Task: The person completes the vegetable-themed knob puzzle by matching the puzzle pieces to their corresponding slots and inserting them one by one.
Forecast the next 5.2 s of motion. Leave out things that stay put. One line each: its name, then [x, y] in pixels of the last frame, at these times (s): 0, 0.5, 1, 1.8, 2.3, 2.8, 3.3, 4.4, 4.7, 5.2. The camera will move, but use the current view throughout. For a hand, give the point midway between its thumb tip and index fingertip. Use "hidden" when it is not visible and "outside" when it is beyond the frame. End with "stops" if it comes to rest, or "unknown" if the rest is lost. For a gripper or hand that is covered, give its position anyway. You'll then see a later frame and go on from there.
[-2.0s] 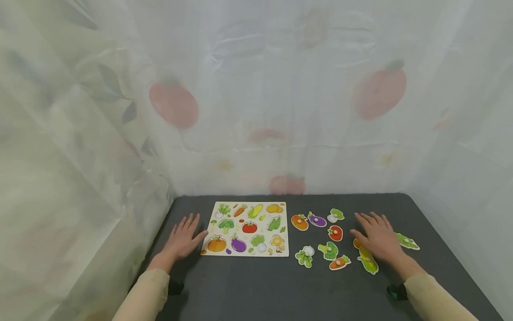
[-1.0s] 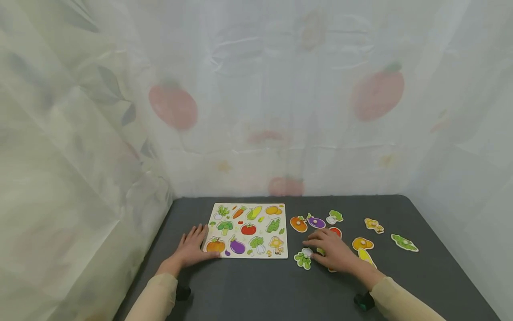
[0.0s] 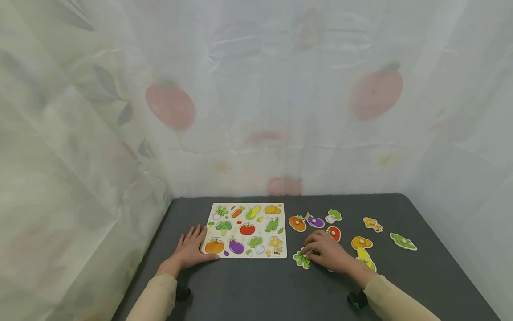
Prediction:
white radish puzzle piece with green leaves: [303, 258] [302, 255] [301, 259] [301, 259] [301, 260] [301, 259] [290, 233] [242, 214] [236, 214] [224, 214]
right hand: [299, 257] [300, 257] [298, 260] [295, 262] [296, 263] [296, 263] [285, 236] [237, 214] [231, 215] [220, 215]

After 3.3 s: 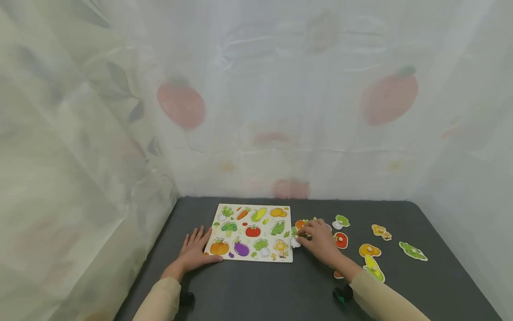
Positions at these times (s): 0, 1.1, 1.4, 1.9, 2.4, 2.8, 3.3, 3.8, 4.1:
white radish puzzle piece with green leaves: [296, 237] [247, 216] [242, 216] [229, 215] [226, 215] stops
right hand: [291, 241] [242, 216] [236, 216] [225, 216] [221, 215] [220, 215] [219, 214] [220, 213] [226, 205]

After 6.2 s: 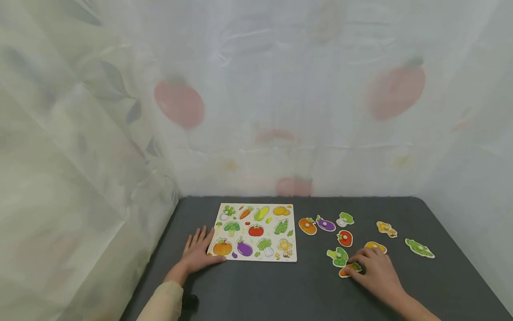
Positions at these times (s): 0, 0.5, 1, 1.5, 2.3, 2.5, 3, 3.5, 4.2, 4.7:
orange carrot puzzle piece: [350, 270] [349, 270] [350, 270] [353, 270] [353, 270] [352, 269] [353, 270] [353, 270] [339, 247] [306, 225]
right hand: [341, 271] [344, 276] [345, 275] [347, 276] [347, 275] [347, 275] [348, 275] [347, 276] [335, 252] [301, 228]

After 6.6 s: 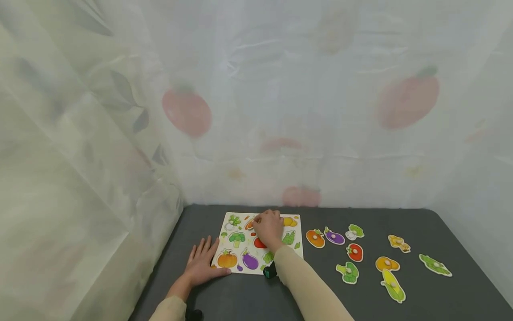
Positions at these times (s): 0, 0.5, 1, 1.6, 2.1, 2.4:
right hand: [248, 224] [245, 224] [245, 225] [244, 224] [251, 219] [261, 212]

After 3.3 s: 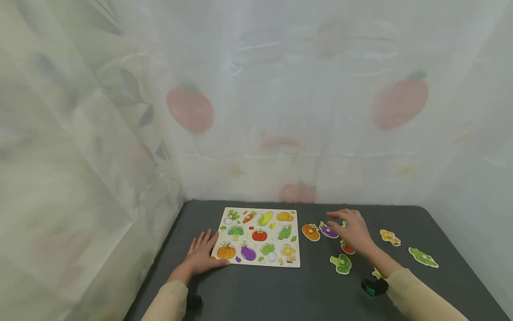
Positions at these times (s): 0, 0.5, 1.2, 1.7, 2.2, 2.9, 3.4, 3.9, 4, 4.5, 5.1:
right hand: [323, 220] [357, 241] [369, 270] [375, 276] [377, 278] stops

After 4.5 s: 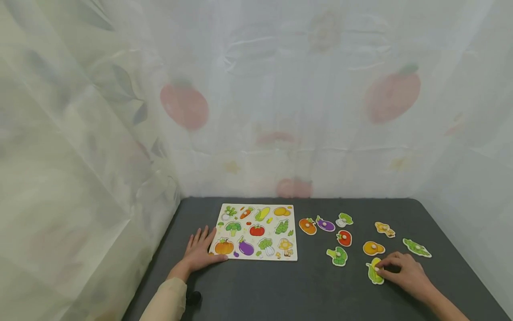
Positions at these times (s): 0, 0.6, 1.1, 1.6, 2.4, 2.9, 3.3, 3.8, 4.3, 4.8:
yellow corn puzzle piece: [376, 271] [376, 271] [376, 270] [370, 262] [320, 224] [295, 216] [280, 215] [267, 214] [263, 214] [262, 213]
right hand: [371, 272] [371, 273] [371, 273] [364, 263] [317, 226] [291, 217] [276, 215] [264, 213] [259, 213] [258, 213]

